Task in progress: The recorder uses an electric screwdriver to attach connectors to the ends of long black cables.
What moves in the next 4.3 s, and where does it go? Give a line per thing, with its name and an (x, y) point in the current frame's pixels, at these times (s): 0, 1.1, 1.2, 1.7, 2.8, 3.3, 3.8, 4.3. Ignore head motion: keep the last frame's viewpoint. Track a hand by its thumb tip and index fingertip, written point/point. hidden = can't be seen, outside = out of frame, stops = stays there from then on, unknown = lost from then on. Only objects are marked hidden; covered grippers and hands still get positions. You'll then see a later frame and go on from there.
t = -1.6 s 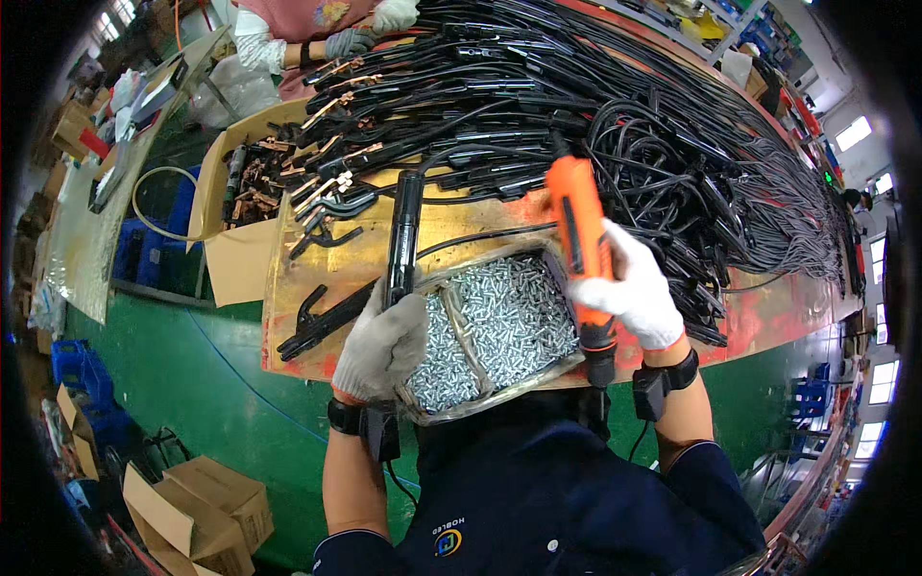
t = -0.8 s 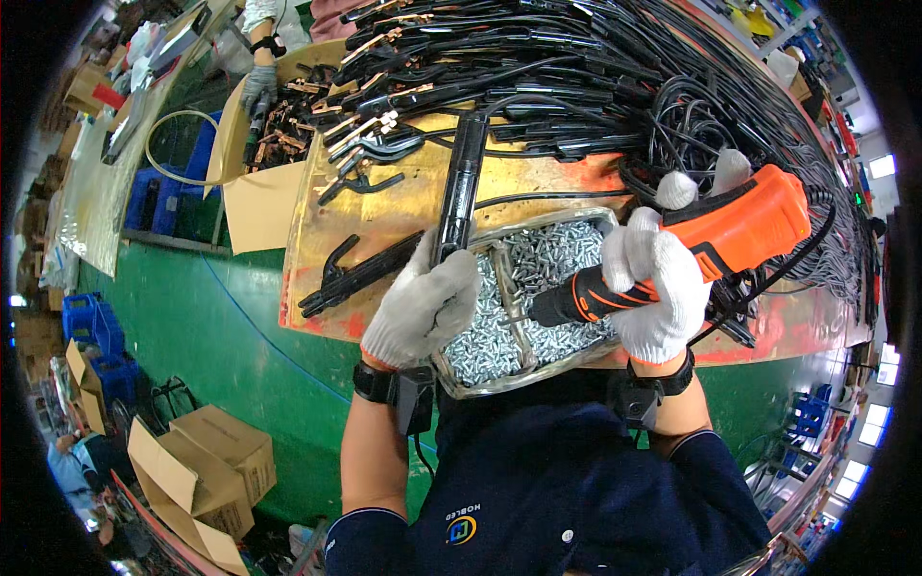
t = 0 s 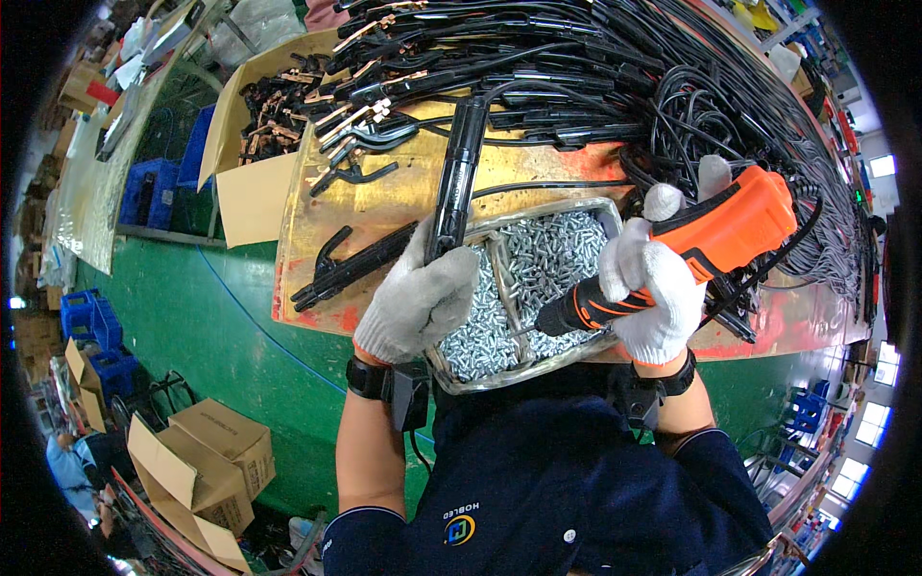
orange electric screwdriver: (680, 249) (666, 174) (664, 174) (671, 188) (683, 195) (680, 205) (678, 191) (716, 225)
left hand: (467, 255)/(465, 214) (388, 210)/(464, 234) (387, 211)/(464, 235) (391, 216)/(461, 234) (413, 214)/(462, 232) (398, 215)/(462, 234) (470, 282)/(455, 204) (436, 223)/(467, 229)
right hand: (659, 245)/(666, 177) (687, 149)/(663, 135) (682, 146)/(662, 123) (662, 174)/(657, 140) (677, 184)/(686, 89) (665, 192)/(680, 96) (657, 178)/(656, 96) (737, 197)/(772, 106)

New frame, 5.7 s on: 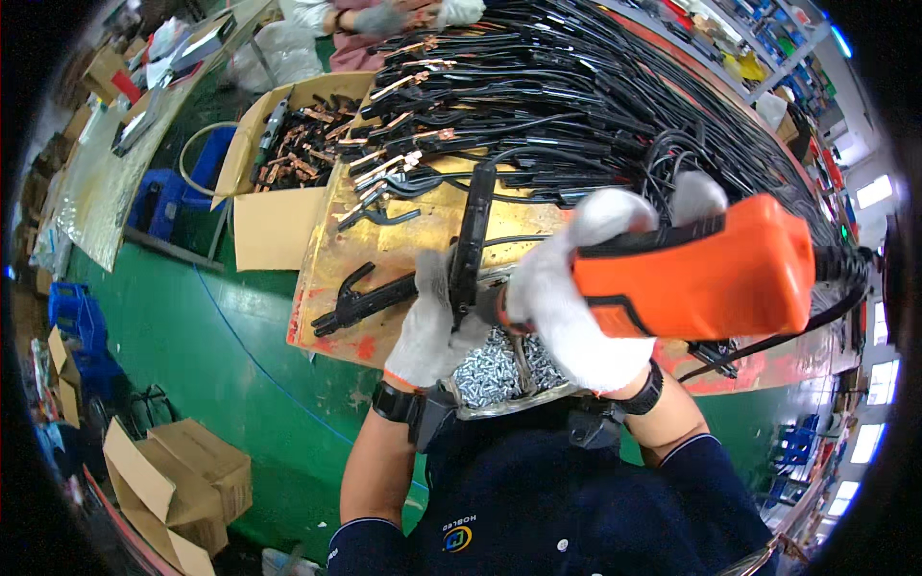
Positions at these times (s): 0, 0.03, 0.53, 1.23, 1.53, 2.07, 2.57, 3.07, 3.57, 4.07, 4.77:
orange electric screwdriver: (663, 281) (661, 288) (711, 302) (719, 310) (723, 300) (677, 228) (653, 218) (685, 256) (666, 240) (671, 249) (582, 273)
black electrode holder with cable: (468, 252) (466, 251) (465, 240) (463, 239) (462, 238) (472, 242) (472, 243) (478, 244) (480, 249) (473, 238) (408, 283)
left hand: (465, 305)/(450, 256) (457, 295)/(451, 257) (478, 300)/(465, 261) (478, 304)/(466, 266) (479, 303)/(468, 268) (489, 302)/(474, 260) (490, 300)/(474, 258) (495, 302)/(474, 262) (501, 302)/(479, 265) (480, 322)/(490, 306) (384, 323)/(395, 269)
right hand: (541, 272)/(585, 202) (541, 275)/(584, 200) (700, 274)/(727, 231) (711, 277)/(732, 246) (727, 267)/(741, 239) (704, 190)/(727, 165) (658, 178)/(668, 151) (592, 200)/(650, 136) (536, 209)/(584, 164) (635, 218)/(726, 170) (597, 290)/(611, 232)

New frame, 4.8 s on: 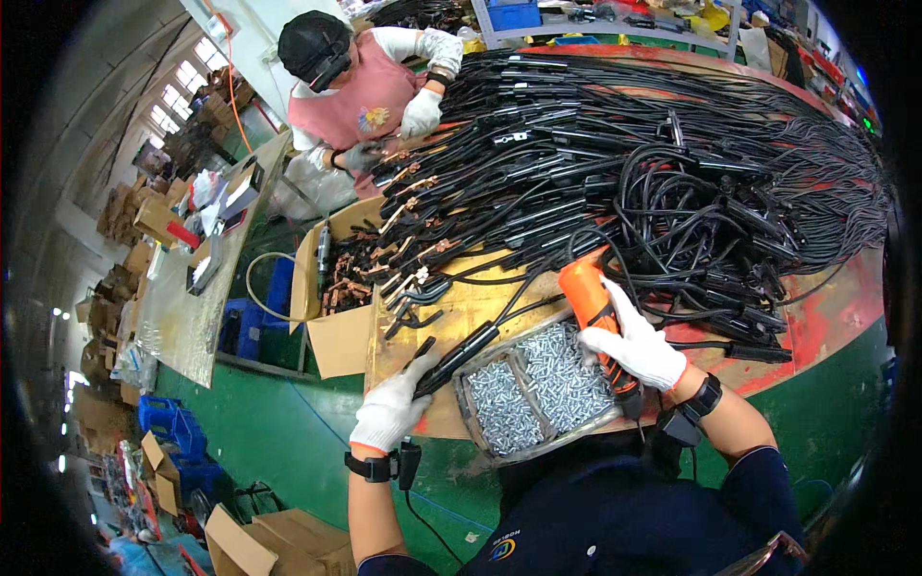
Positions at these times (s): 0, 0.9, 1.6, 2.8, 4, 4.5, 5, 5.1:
orange electric screwdriver: (598, 320) (611, 358) stops
black electrode holder with cable: (411, 317) (411, 317) (411, 317) (436, 315) (560, 338) (553, 331) (507, 311) (476, 318)
left hand: (433, 400)/(433, 358) (413, 300)/(414, 266) (413, 274)/(405, 260) (409, 338)/(406, 318) (532, 312)/(525, 291) (525, 324)/(516, 285) (538, 354)/(501, 321) (501, 354)/(495, 331)
right hand: (585, 339)/(600, 279) (583, 257)/(567, 230) (564, 255)/(571, 240) (473, 342)/(451, 314) (567, 214)/(566, 224) (548, 203)/(549, 221) (513, 275)/(525, 225) (566, 324)/(566, 266)

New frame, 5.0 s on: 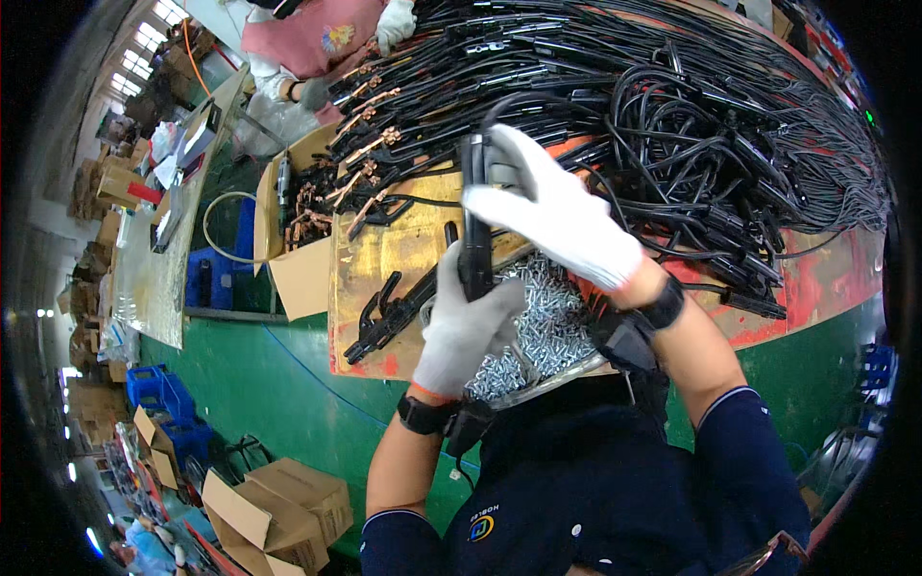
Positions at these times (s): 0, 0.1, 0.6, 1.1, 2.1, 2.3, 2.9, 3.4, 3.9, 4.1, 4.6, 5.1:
orange electric screwdriver: (598, 305) (598, 305) (593, 266) (639, 216) (603, 257) (613, 233) (566, 177) (561, 203) (532, 257) (544, 254) (618, 246) (704, 243)
black electrode holder with cable: (477, 238) (442, 246) (450, 238) (459, 229) (461, 229) (460, 225) (466, 234) (472, 233) (469, 240) stops
left hand: (514, 288)/(470, 250) (470, 289)/(464, 261) (458, 280)/(459, 269) (471, 288)/(468, 276) (471, 290)/(466, 264) (470, 279)/(467, 269) (391, 262)/(456, 249) (404, 260)/(468, 253) (407, 261)/(468, 243) (428, 278)/(474, 256) (452, 268)/(463, 265) (480, 300)/(472, 255)
right hand: (482, 194)/(497, 135) (549, 255)/(549, 183) (584, 288)/(607, 217) (681, 171)/(638, 126) (562, 266)/(566, 211) (602, 217)/(597, 171) (561, 148)/(558, 133) (520, 204)/(534, 113) (459, 262)/(445, 194) (481, 235)/(450, 201) (534, 251)/(510, 215) (679, 227)/(690, 177)

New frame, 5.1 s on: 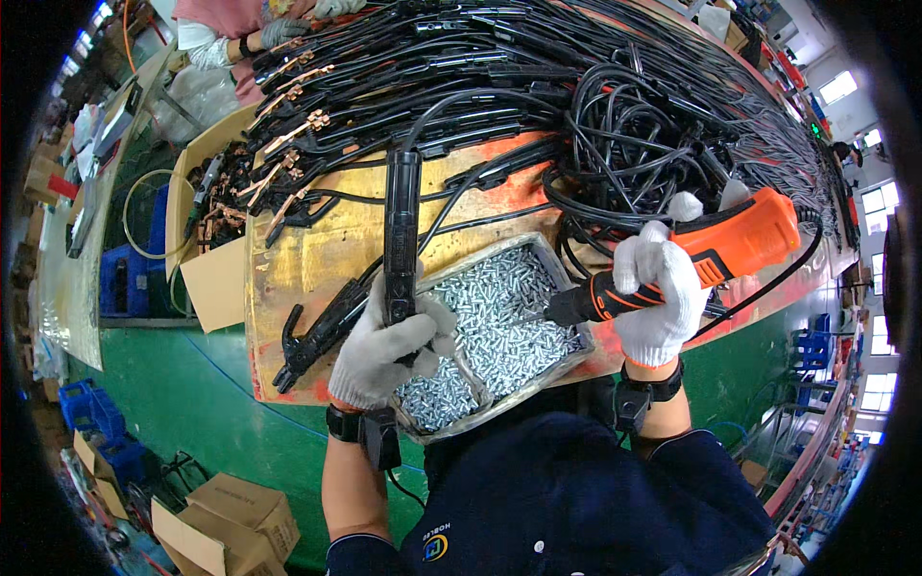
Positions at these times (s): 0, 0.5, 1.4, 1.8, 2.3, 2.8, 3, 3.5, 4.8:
orange electric screwdriver: (684, 262) (690, 253) (536, 204) (291, 322) (283, 303) (828, 314) (780, 273) (579, 264) (623, 367)
black electrode holder with cable: (401, 245) (389, 244) (376, 249) (390, 248) (394, 252) (377, 265) (346, 337) (342, 325) (327, 349)
black electrode holder with cable: (298, 212) (298, 212) (298, 212) (298, 212) (298, 212) (298, 212) (298, 212) (298, 212) (273, 250)
left hand: (426, 319)/(412, 263) (419, 313)/(409, 261) (432, 302)/(421, 277) (446, 301)/(416, 261) (447, 308)/(423, 271) (411, 332)/(406, 291) (347, 378)/(324, 307) (308, 363)/(313, 314) (265, 263)/(269, 248)
right hand: (667, 247)/(676, 193) (672, 241)/(706, 178) (532, 176)/(607, 52) (391, 223)/(425, 161) (396, 228)/(408, 188) (727, 231)/(724, 161) (704, 236)/(707, 161) (522, 282)/(550, 195) (502, 180)/(490, 165)

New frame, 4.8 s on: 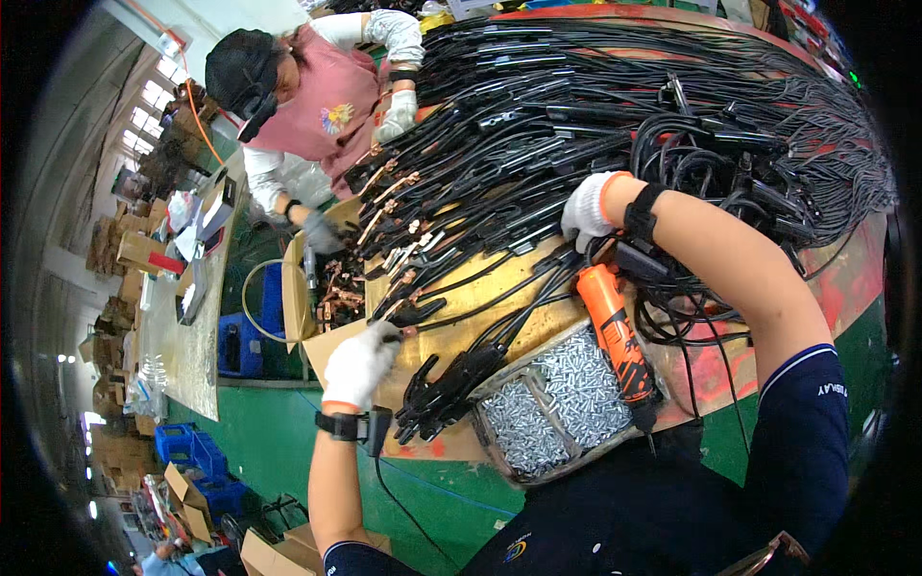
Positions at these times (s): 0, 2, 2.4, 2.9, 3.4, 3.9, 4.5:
orange electric screwdriver: (615, 338) (615, 338) (615, 338) (614, 331) (612, 323) (704, 303) (680, 312)
black electrode holder with cable: (392, 336) (498, 384) (580, 374) (557, 321) (480, 341) (481, 334) (490, 330)
left hand: (386, 347)/(389, 334) (479, 381)/(506, 365) (547, 369)/(527, 323) (579, 369)/(528, 314) (505, 384)/(502, 362) (500, 387)/(504, 350) (510, 385)/(507, 341)
right hand: (582, 254)/(571, 238) (555, 374)/(543, 344) (603, 219)/(602, 239) (553, 232)/(550, 199) (606, 366)/(625, 302) (704, 318)/(667, 264) (597, 359)/(599, 292)

